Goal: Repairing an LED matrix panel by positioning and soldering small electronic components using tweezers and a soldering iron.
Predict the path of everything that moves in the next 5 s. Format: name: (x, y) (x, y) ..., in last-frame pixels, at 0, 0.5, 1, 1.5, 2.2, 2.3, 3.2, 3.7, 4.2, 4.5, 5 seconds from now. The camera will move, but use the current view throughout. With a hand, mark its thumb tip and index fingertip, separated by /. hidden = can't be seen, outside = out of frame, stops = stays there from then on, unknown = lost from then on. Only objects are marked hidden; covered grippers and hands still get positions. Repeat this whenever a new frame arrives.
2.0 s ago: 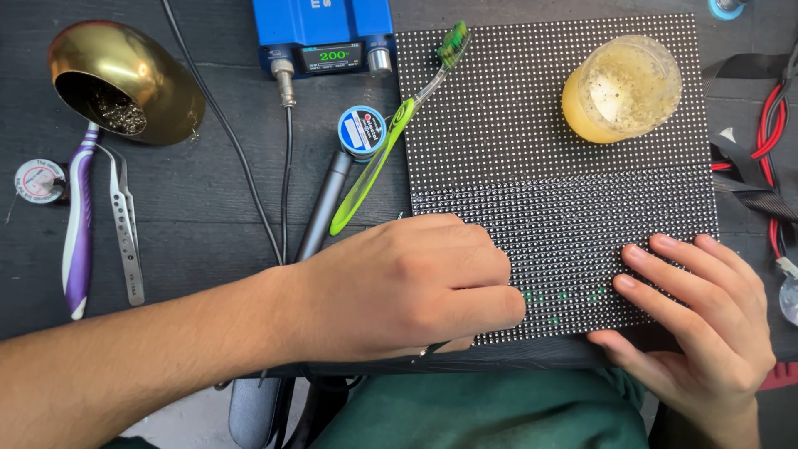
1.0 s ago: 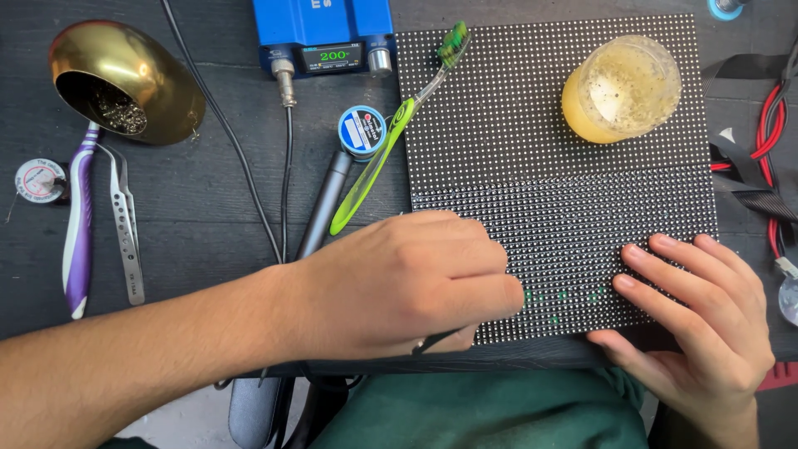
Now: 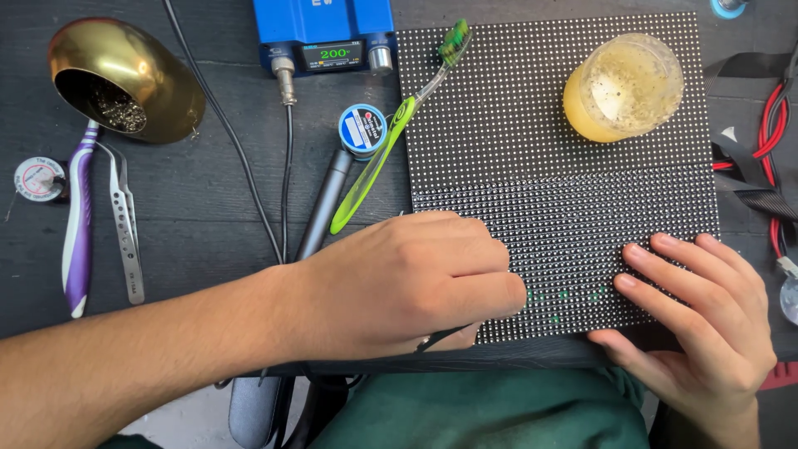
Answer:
left hand: (486, 300)/(488, 305) (483, 304)/(494, 310) (486, 304)/(501, 310) (488, 294)/(495, 311) (485, 299)/(497, 311) (487, 300)/(501, 307) (485, 295)/(498, 310) (488, 297)/(498, 308) (486, 296)/(499, 310) (498, 285)/(493, 308) (494, 292)/(498, 304)

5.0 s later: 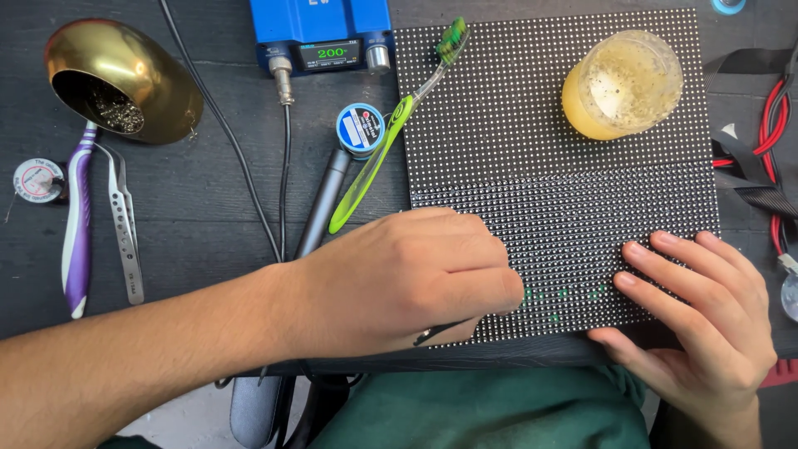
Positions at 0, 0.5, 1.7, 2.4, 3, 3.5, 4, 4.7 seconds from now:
black tweezers: (446, 327) (451, 323) (458, 313) (462, 290) (467, 90) (442, 285) (459, 299) (459, 299)
green toothbrush: (398, 122) (398, 122) (398, 122) (398, 122) (398, 122) (398, 122) (425, 126) (523, 210)
left hand: (493, 293)/(497, 305) (492, 291)/(485, 301) (485, 290)/(488, 296) (474, 285)/(482, 286) (405, 163)/(433, 72) (342, 302)/(426, 219) (409, 189)/(359, 176) (477, 173)/(455, 182)
right hand: (591, 329)/(626, 285) (590, 330)/(625, 285) (590, 329)/(625, 285) (591, 330)/(626, 285) (621, 338)/(658, 292) (631, 352)/(678, 308) (649, 353)/(701, 304) (646, 335)/(692, 289)

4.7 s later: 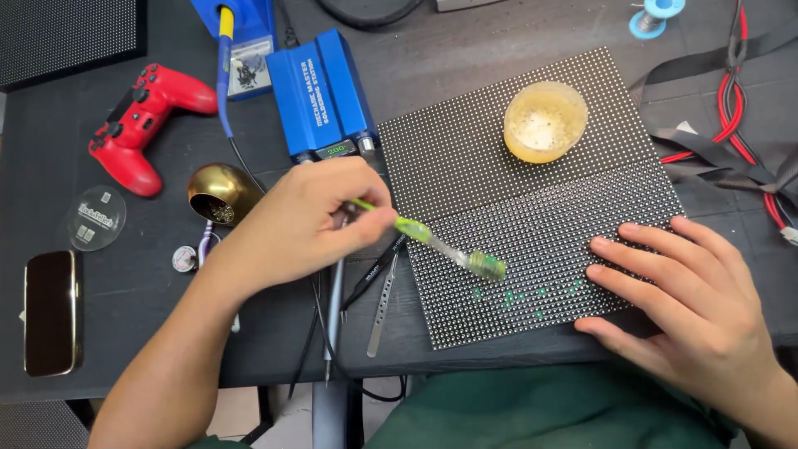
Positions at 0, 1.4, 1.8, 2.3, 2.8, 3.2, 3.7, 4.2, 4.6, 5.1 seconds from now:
green toothbrush: (414, 229) (408, 269) (407, 260) (393, 269) (408, 275) (417, 275) (412, 257) (396, 225) (417, 251) (412, 150)
left hand: (386, 213)/(381, 220) (411, 226)/(368, 241) (407, 210)/(367, 233) (399, 213)/(360, 233) (411, 213)/(375, 239) (419, 230)/(383, 251) (415, 216)/(383, 239) (400, 191)/(369, 217) (411, 199)/(372, 226) (375, 177)/(380, 174)
right hand: (575, 315)/(594, 271) (574, 315)/(590, 271) (577, 315)/(592, 271) (575, 315)/(589, 271) (575, 317)/(589, 272) (575, 317)/(590, 272) (575, 317)/(589, 272) (576, 317)/(589, 272) (576, 315)/(590, 271) (606, 365)/(604, 321)

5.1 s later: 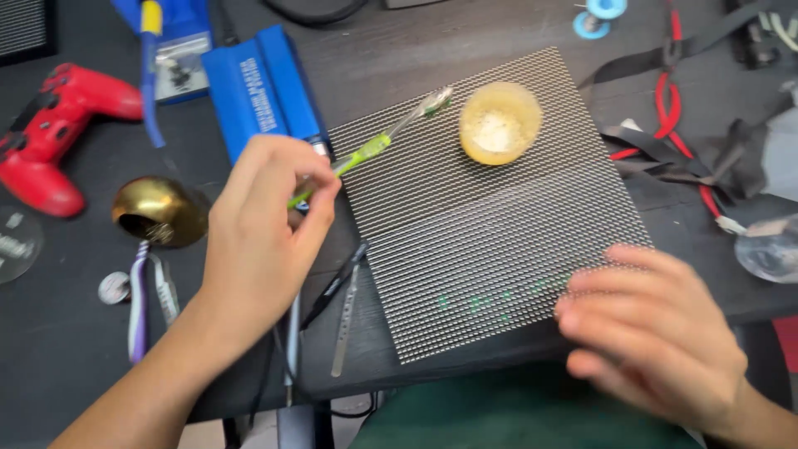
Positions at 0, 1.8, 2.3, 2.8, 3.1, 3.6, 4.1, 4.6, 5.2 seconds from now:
green toothbrush: (365, 152) (382, 162) stops
straight silver tweezers: (345, 319) (345, 319) (345, 319) (345, 319) (322, 326) (389, 283) (327, 308) (389, 300) (401, 287)
plastic cup of yellow flux: (499, 123) (499, 123) (499, 123) (488, 123) (471, 191) (455, 234) (448, 255) (450, 248) (450, 244)
left hand: (324, 185)/(329, 182) (352, 306)/(335, 288) (346, 294)/(333, 271) (335, 299)/(326, 274) (327, 303)/(324, 277) (371, 292)/(379, 246) (374, 283)/(409, 261) (391, 303)/(421, 280) (397, 284)/(399, 287)
right hand: (570, 367)/(565, 323) (628, 448)/outside (536, 257)/(527, 203) (476, 173)/(494, 72) (471, 237)/(452, 142) (463, 282)/(440, 194) (459, 313)/(437, 217) (463, 287)/(438, 221) (463, 276)/(431, 222)

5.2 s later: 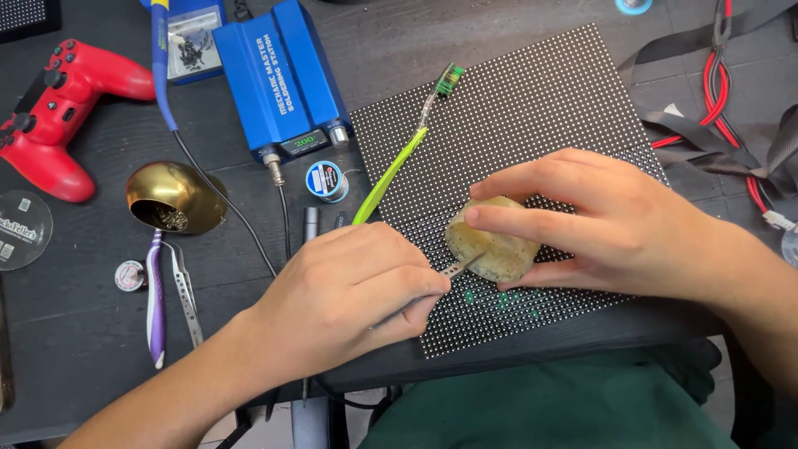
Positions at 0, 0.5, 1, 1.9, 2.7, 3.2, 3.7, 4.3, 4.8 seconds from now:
straight silver tweezers: (433, 282) (428, 287) (441, 292) (399, 259) (432, 304) (432, 302) (452, 303) (461, 290) (463, 304)
plastic cup of yellow flux: (494, 239) (495, 235) (493, 213) (493, 213) (497, 241) (499, 232) (490, 209) stops
left hand: (436, 282)/(439, 285) (437, 281)/(439, 286) (452, 292)/(462, 294) (420, 252)/(415, 257) (440, 295)/(447, 303) (445, 301)/(448, 308) (463, 314)/(463, 323) (444, 327)/(457, 303) (477, 333)/(479, 289)
right hand: (505, 274)/(473, 215) (502, 275)/(486, 196) (506, 274)/(494, 251) (698, 35)/outside (509, 274)/(482, 206) (504, 275)/(486, 198) (516, 267)/(500, 263) (531, 257)/(528, 258) (541, 253)/(533, 259)

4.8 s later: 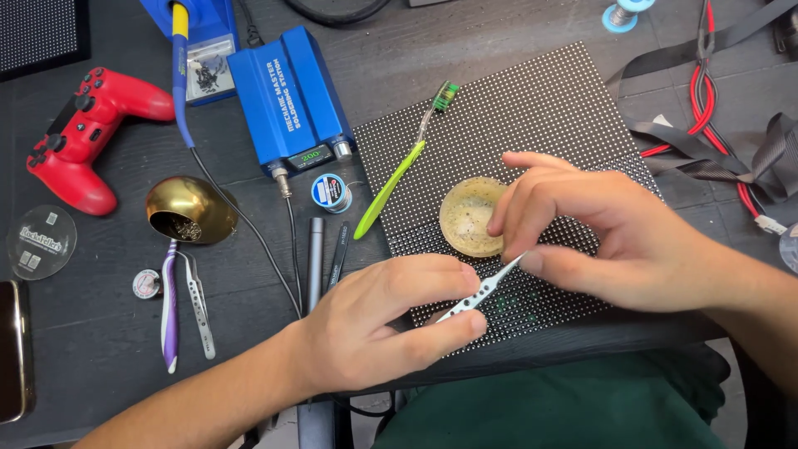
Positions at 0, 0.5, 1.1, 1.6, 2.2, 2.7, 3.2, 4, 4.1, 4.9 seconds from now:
straight silver tweezers: (459, 307) (447, 280) (402, 244) (436, 284) (447, 277) (449, 273) (451, 270) (412, 271) (413, 272) (406, 276)
plastic cup of yellow flux: (478, 217) (478, 217) (478, 217) (487, 228) (482, 235) (483, 236) (483, 234) (493, 182) (493, 179) (468, 184)
left hand: (468, 330)/(468, 288) (427, 304)/(447, 287) (412, 249)/(408, 241) (434, 284)/(438, 290) (444, 290)/(440, 294) (441, 289)/(441, 289) (443, 287)/(443, 286) (416, 273)/(406, 270) (417, 275)/(406, 272) (409, 281)/(404, 278)
right hand: (524, 253)/(518, 259) (664, 50)/(699, 66) (543, 240)/(532, 112) (496, 262)/(480, 199) (492, 259)/(477, 218) (493, 259)/(479, 218) (497, 260)/(481, 211) (494, 234)/(503, 140) (498, 231)/(505, 136) (486, 338)/(509, 317)

